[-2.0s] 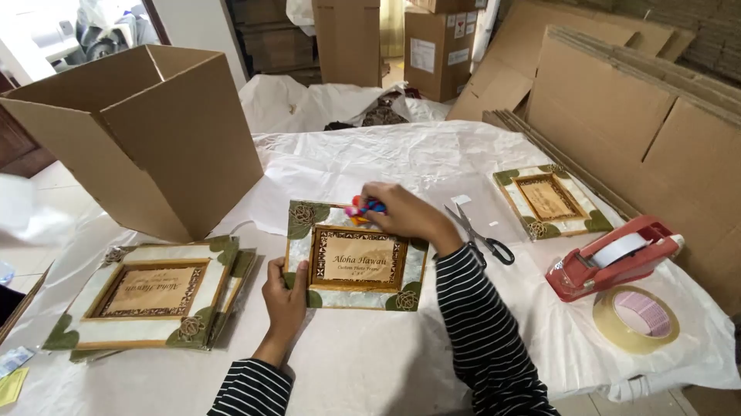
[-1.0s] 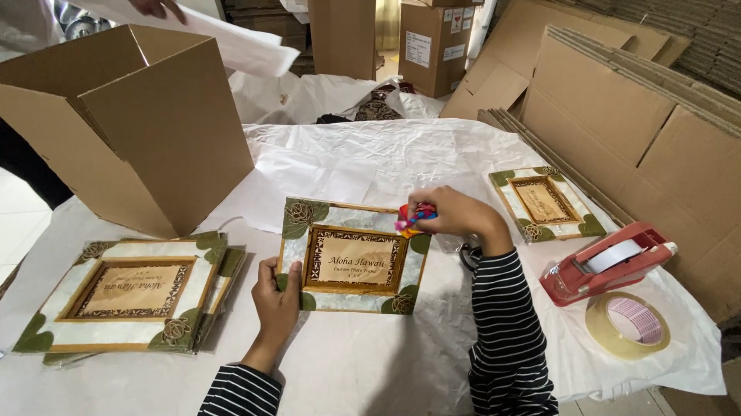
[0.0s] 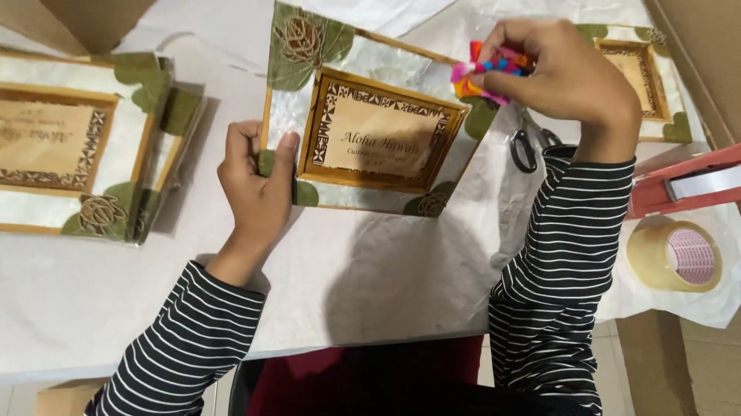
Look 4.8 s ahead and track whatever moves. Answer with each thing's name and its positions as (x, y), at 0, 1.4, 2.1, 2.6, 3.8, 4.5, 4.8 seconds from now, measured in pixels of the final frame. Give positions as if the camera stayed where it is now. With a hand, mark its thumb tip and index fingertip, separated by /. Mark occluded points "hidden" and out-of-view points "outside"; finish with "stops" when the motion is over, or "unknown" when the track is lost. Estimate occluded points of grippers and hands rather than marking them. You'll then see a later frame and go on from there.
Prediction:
photo frame with green leaf corners: (380, 129) (383, 118) (385, 118) (395, 120) (404, 130) stops
small multicolored cloth: (486, 73) (371, 180) (404, 157) (410, 25) (540, 82) (509, 80) (517, 53)
left hand: (288, 135)/(272, 143) (293, 124)/(281, 134) (295, 124)/(283, 135) (300, 134)/(285, 136) (310, 135)/(294, 137) stops
right hand: (472, 82)/(488, 77) (410, 169)/(402, 176) (401, 151)/(406, 155) (433, 29)/(410, 25) (528, 93)/(537, 92) (487, 106)/(490, 64) (490, 64)/(496, 56)

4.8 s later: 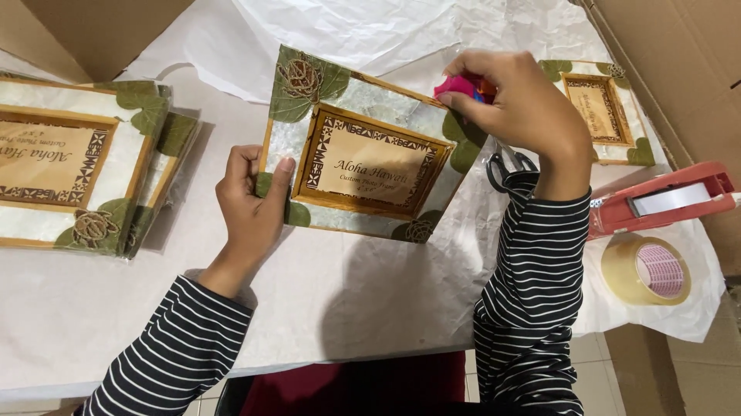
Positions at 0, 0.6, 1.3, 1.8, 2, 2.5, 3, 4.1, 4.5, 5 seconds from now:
photo frame with green leaf corners: (372, 153) (373, 157) (375, 158) (372, 156) (372, 154) (363, 166) (357, 180) (361, 197) stops
small multicolored cloth: (465, 89) (430, 115) (450, 97) (416, 102) (409, 104) (393, 111) (396, 176) stops
white wrapping paper sheet: hidden hidden hidden hidden hidden (691, 31) (691, 31) outside outside outside
left hand: (287, 160)/(273, 167) (286, 166)/(271, 168) (284, 167)/(270, 168) (270, 163)/(270, 169) (269, 159)/(272, 168) (275, 155)/(281, 170) (294, 169)/(284, 177) (293, 179)/(287, 190) (295, 180)/(289, 187) (301, 171)/(287, 143)
right hand: (443, 98)/(448, 92) (407, 128)/(398, 124) (417, 94)/(419, 96) (388, 91)/(388, 93) (384, 91)/(389, 86) (379, 105)/(381, 96) (419, 99)/(422, 75) (634, 0)/outside (358, 71)/(321, 52) (353, 111)/(316, 102)

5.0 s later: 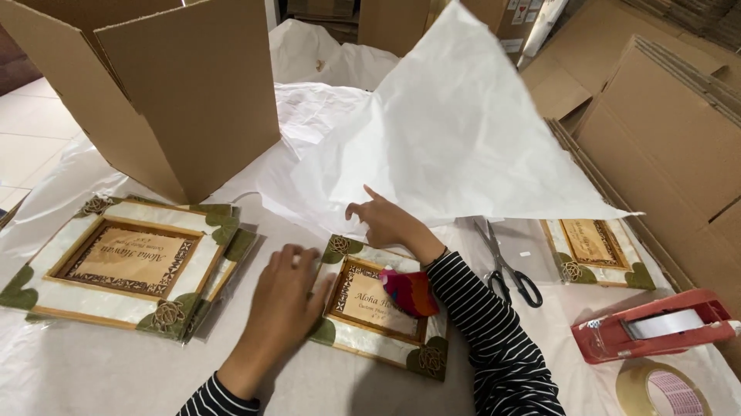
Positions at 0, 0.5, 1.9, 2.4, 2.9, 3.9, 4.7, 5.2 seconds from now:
white wrapping paper sheet: (452, 144) (471, 136) (356, 146) (349, 150) (349, 150) (358, 156) (367, 163) (367, 163)
open cardboard box: (162, 83) (162, 83) (162, 83) (162, 83) (179, 85) (246, 54) (266, 79) (266, 79)
left hand: (331, 278)/(322, 256) (398, 139)/(403, 133) (315, 127)/(291, 114) (158, 57)/(81, 31) (166, 52)/(116, 42) (218, 51)/(211, 38) (420, 225)/(417, 190) (356, 266)/(339, 239)
right hand: (376, 230)/(348, 222) (374, 236)/(347, 217) (370, 232)/(374, 207) (371, 240)/(369, 203) (372, 239)/(370, 203) (376, 240)/(372, 202) (385, 244)/(380, 209) (395, 293)/(395, 265)

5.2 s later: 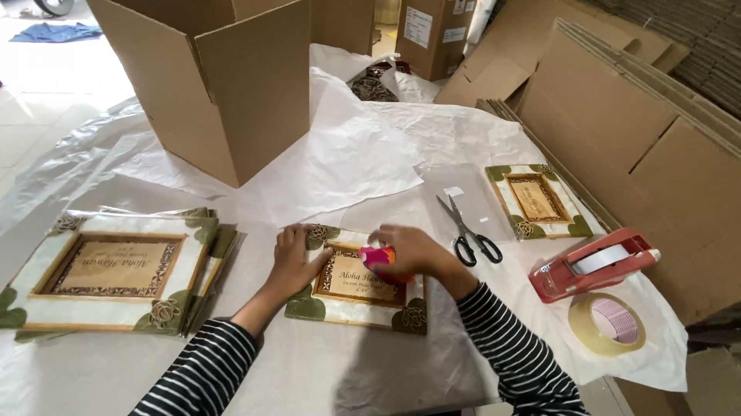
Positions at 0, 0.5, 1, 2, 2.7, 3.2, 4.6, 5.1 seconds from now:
small multicolored cloth: (381, 259) (352, 256) (348, 293) (391, 302) (372, 329) (405, 335) (422, 258) (421, 257)
right hand: (371, 269)/(368, 246) (354, 267)/(349, 257) (356, 297)/(347, 300) (400, 304)/(385, 304) (370, 320)/(362, 327) (400, 322)/(387, 323) (418, 251)/(412, 245) (416, 256)/(409, 247)

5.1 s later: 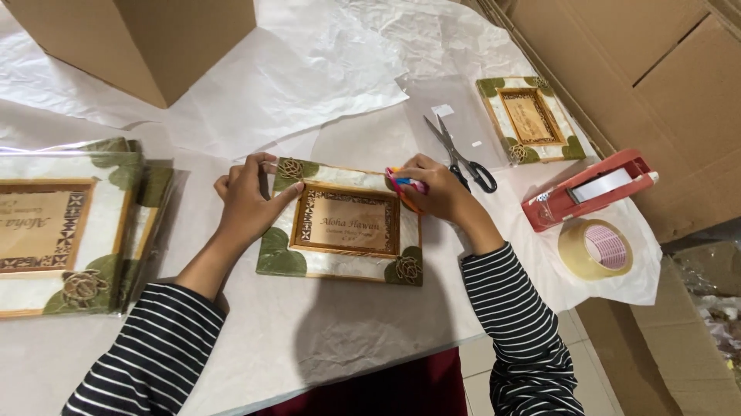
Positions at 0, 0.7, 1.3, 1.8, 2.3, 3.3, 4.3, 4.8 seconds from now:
small multicolored cloth: (404, 187) (312, 188) (304, 192) (319, 183) (321, 181) (269, 245) (281, 253) (307, 216)
left hand: (300, 190)/(273, 163) (272, 159)/(280, 187) (284, 171)/(280, 188) (285, 173)/(281, 183) stops
right hand: (404, 187)/(395, 177) (308, 187)/(298, 181) (309, 195)/(308, 195) (319, 187)/(317, 189) (320, 185)/(320, 187) (298, 243)/(278, 255) (301, 252)/(290, 262) (319, 217)/(312, 224)

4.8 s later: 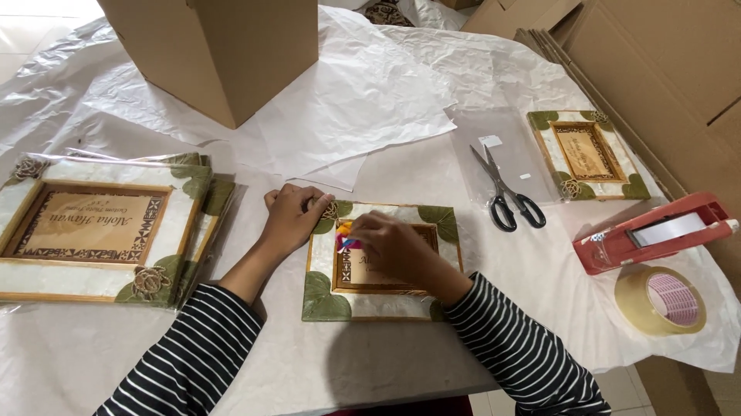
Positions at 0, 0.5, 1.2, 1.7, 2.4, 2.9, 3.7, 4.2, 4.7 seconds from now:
small multicolored cloth: (347, 237) (342, 250) (386, 234) (413, 271) (346, 274) (348, 233) (425, 259) (396, 249) (372, 276)
right hand: (359, 240)/(352, 245) (358, 263)/(345, 275) (398, 236)/(391, 237) (434, 267)/(423, 272) (353, 278)/(343, 278) (359, 240)/(353, 236) (423, 256)/(410, 258) (385, 241)/(377, 238) (380, 283)/(371, 284)

